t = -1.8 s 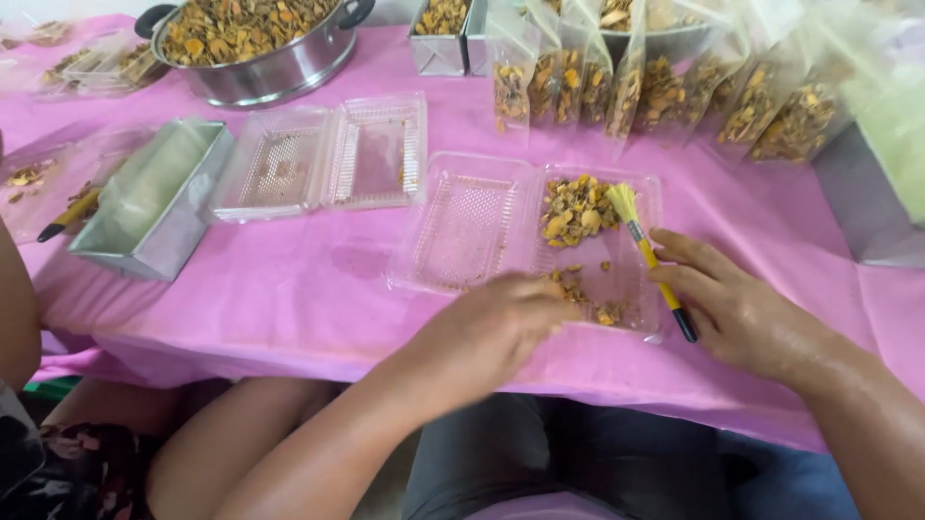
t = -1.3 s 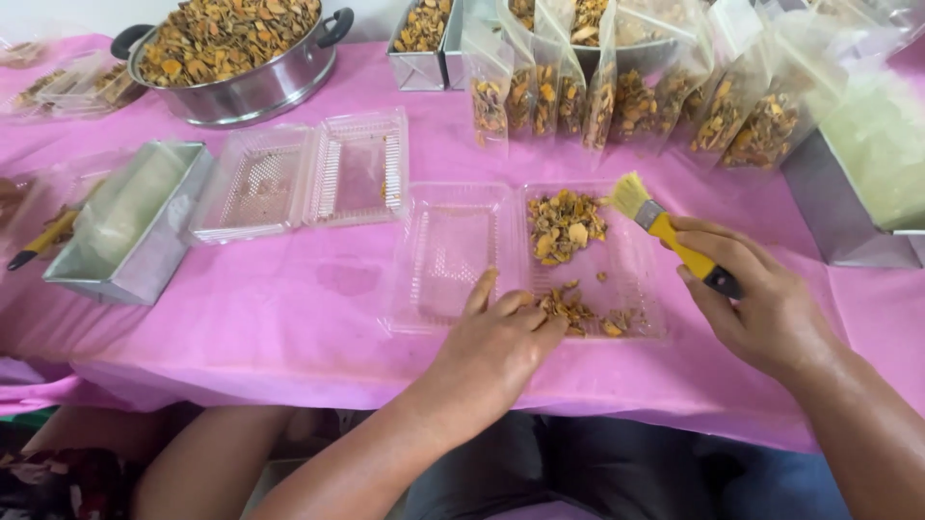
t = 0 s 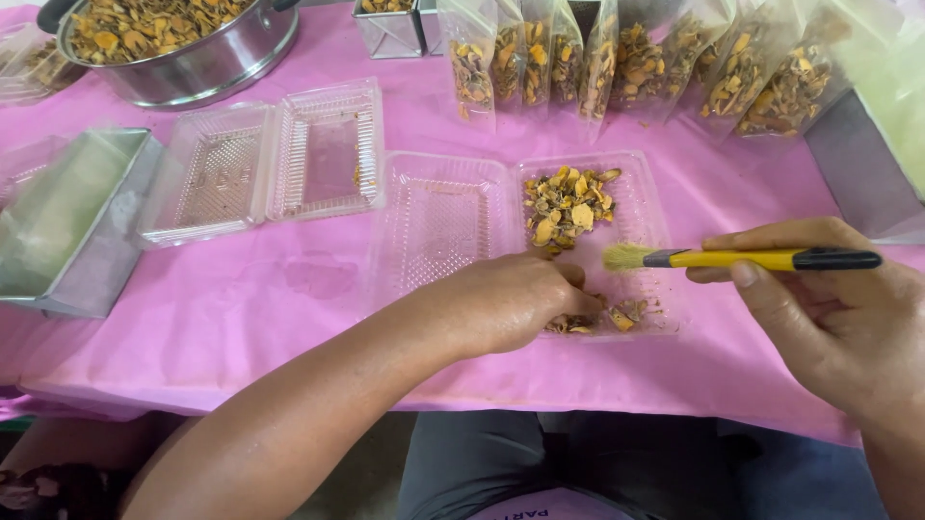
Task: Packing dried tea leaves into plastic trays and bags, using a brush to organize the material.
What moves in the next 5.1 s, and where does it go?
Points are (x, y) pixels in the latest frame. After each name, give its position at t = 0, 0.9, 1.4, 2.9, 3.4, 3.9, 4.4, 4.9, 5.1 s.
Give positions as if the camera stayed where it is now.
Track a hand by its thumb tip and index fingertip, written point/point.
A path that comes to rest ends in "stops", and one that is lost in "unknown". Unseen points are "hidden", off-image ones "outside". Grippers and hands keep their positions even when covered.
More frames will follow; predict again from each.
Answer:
yellow-handled brush: (730, 260) (723, 219) (723, 206) (768, 213) (764, 231) (771, 238) (728, 245) (709, 243) (706, 244)
left hand: (541, 311)/(607, 325) (569, 337)/(566, 345) (572, 359)/(563, 375) (569, 166)/(574, 155) (543, 181)/(588, 171) (587, 331)/(578, 338) (640, 315)/(635, 325) (558, 310)/(581, 323) (555, 315)/(555, 330)
right hand: (741, 269)/(726, 236) (732, 229)/(710, 203) (789, 189)/(751, 181) (815, 198)/(805, 192) (790, 211)/(755, 208) (790, 222)/(759, 212) (741, 238)/(736, 232) (717, 238)/(716, 230) (710, 241)/(714, 232)

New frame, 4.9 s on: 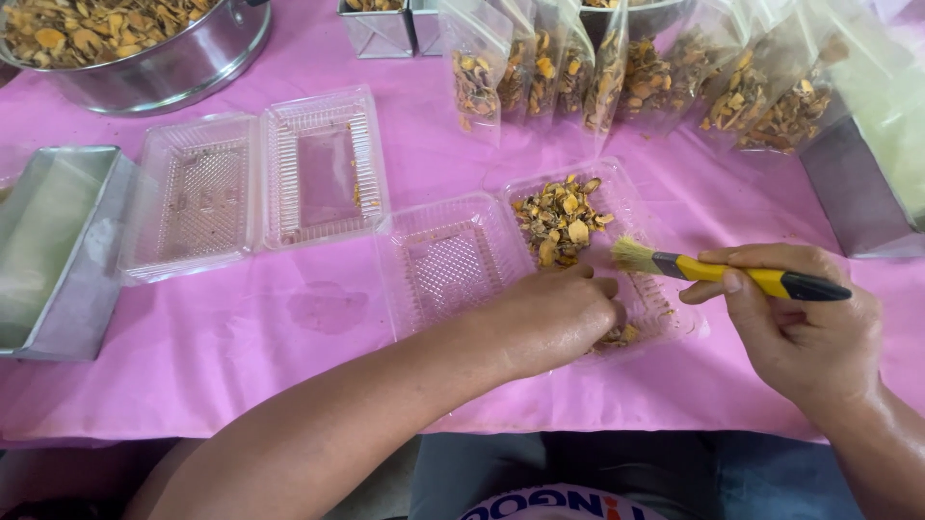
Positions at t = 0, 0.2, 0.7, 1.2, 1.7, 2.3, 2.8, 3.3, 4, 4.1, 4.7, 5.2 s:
yellow-handled brush: (720, 273) (716, 273) (712, 274) (706, 275) (694, 288) (679, 330) (715, 317) (754, 302) (764, 290) (741, 298) (765, 319) (749, 321)
pinch of dried tea pieces: hidden hidden hidden hidden (587, 343) (574, 358) (548, 332) (586, 269) (577, 278) (579, 270) (553, 205) hidden
left hand: (567, 331)/(590, 342) (568, 339)/(568, 354) (580, 327)/(609, 248) (566, 338)/(590, 362) (577, 337)/(567, 329) (618, 313)/(598, 324) (519, 338)/(519, 351) (575, 268)/(589, 253) (567, 279)/(581, 263) (567, 271)/(579, 253) (526, 208)/(569, 196) (532, 235)/(569, 225)
right hand: (728, 269)/(726, 260) (721, 270)/(723, 261) (720, 274)/(719, 259) (713, 274)/(711, 257) (702, 293)/(695, 273) (687, 344)/(682, 324) (724, 325)/(721, 304) (821, 304)/(798, 295) (818, 292)/(799, 288) (793, 293)/(767, 285) (809, 313)/(788, 306) (788, 320)/(770, 306)

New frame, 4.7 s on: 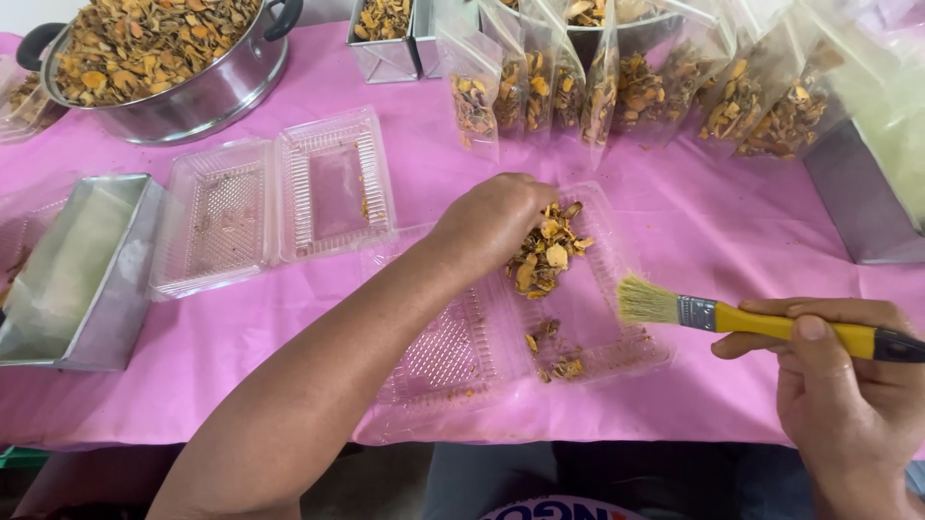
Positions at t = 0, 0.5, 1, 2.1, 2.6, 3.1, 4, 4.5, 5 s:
yellow-handled brush: (763, 324) (747, 326) (731, 333) (668, 336) (665, 362) (720, 327) (747, 333) (797, 362) (783, 361)
clear clamshell tray with dried pieces: (506, 309) (506, 309) (506, 309) (500, 310) (513, 306) (514, 304) (539, 300) stops
left hand: (527, 218)/(569, 205) (532, 244)/(569, 233) (574, 352)/(579, 347) (500, 424)/(522, 377) (508, 432)/(540, 405) (506, 434)/(551, 408) (575, 386)/(598, 379) (599, 383)/(637, 372) (623, 377)/(669, 371)
right hand: (806, 317)/(786, 310) (784, 324)/(768, 311) (758, 333)/(751, 319) (681, 324)/(664, 314) (676, 351)/(667, 343) (752, 308)/(734, 298) (764, 323)/(755, 312) (827, 352)/(794, 340) (810, 353)/(768, 337)

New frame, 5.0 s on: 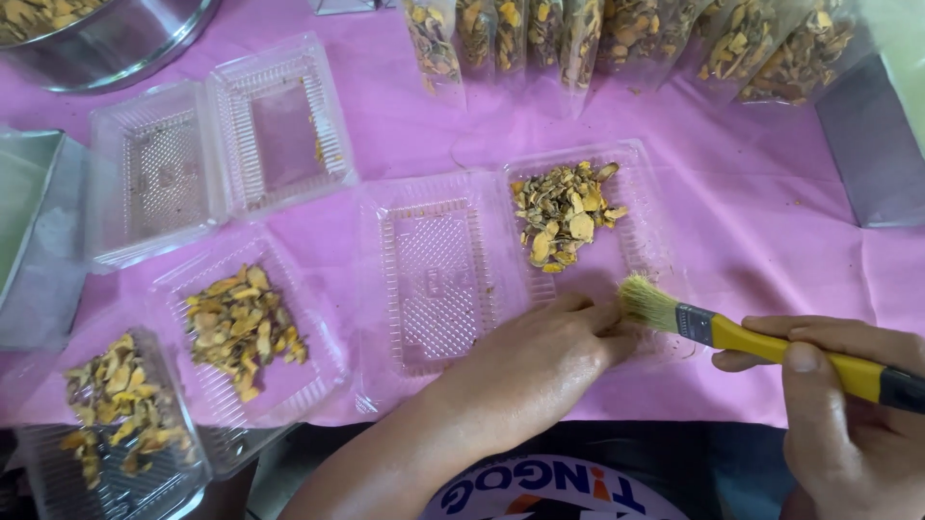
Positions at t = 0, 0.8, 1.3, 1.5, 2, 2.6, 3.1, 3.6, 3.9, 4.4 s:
yellow-handled brush: (766, 347) (757, 346) (761, 347) (774, 340) (776, 362) (800, 338) (789, 333) (755, 345) (733, 337) (722, 334)
pinch of dried tea pieces: hidden hidden hidden (561, 323) (571, 276) (553, 183) hidden hidden hidden hidden
left hand: (594, 358)/(644, 350) (562, 366)/(577, 377) (557, 367)/(548, 391) (571, 336)/(600, 323) (562, 283)/(575, 255) (556, 192)/(564, 177) (531, 201)/(538, 215) (536, 365)/(547, 345) (494, 374)/(522, 387) (512, 389)/(524, 409)
right hand: (797, 340)/(752, 318) (789, 340)/(751, 320) (794, 343)/(749, 328) (844, 341)/(790, 331) (897, 396)/(845, 376) (862, 346)/(818, 325) (855, 343)/(830, 343) (796, 342)/(759, 322) (753, 336)/(744, 320) (739, 333)/(732, 318)

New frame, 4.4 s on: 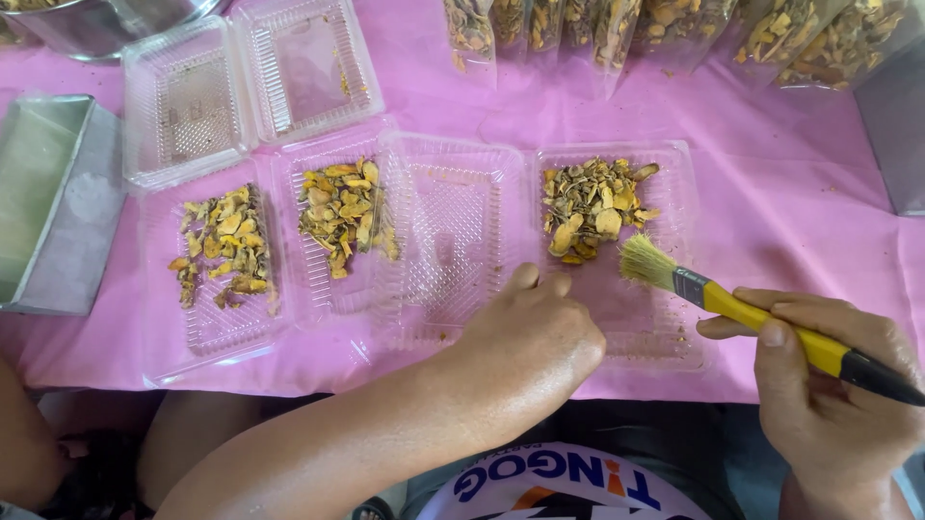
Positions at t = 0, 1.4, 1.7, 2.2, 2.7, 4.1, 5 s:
yellow-handled brush: (752, 316) (754, 315) (809, 335) (757, 329) (804, 322) (686, 147) (668, 196)
pinch of dried tea pieces: hidden hidden (611, 263) (596, 169) hidden hidden hidden
left hand: (530, 369)/(542, 388) (572, 351)/(589, 367) (602, 269)/(618, 270) (587, 166)/(607, 174) (394, 185)/(428, 197) (595, 396)/(618, 396) (623, 395)/(626, 391)
right hand: (771, 315)/(762, 300) (775, 319)/(778, 308) (920, 358)/(880, 339) (783, 326)/(774, 310) (822, 322)/(818, 300) (701, 176)/(687, 135) (676, 215)/(664, 185)

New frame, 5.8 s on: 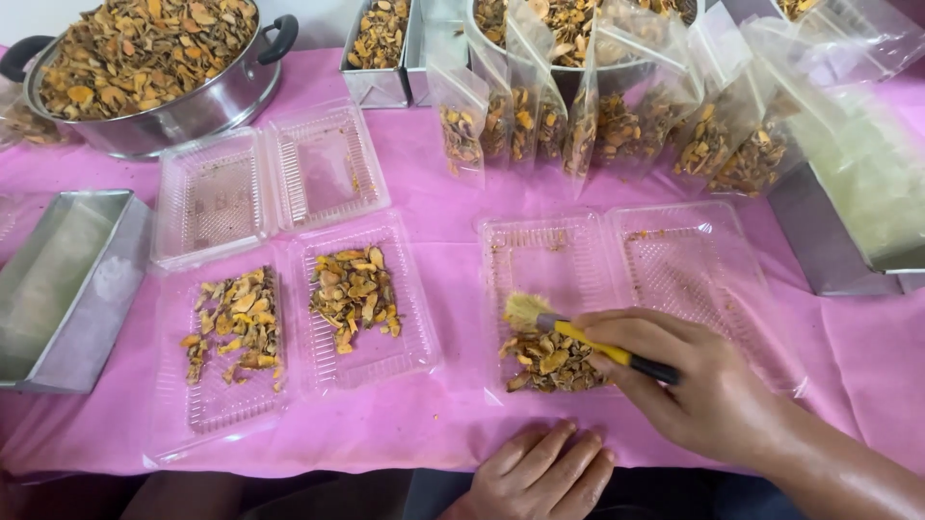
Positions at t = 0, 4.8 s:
yellow-handled brush: (585, 337) (683, 309)
left hand: (610, 459)/(607, 454) (613, 449)/(604, 434)
right hand: (604, 362)/(583, 329) (749, 335)/(774, 309)

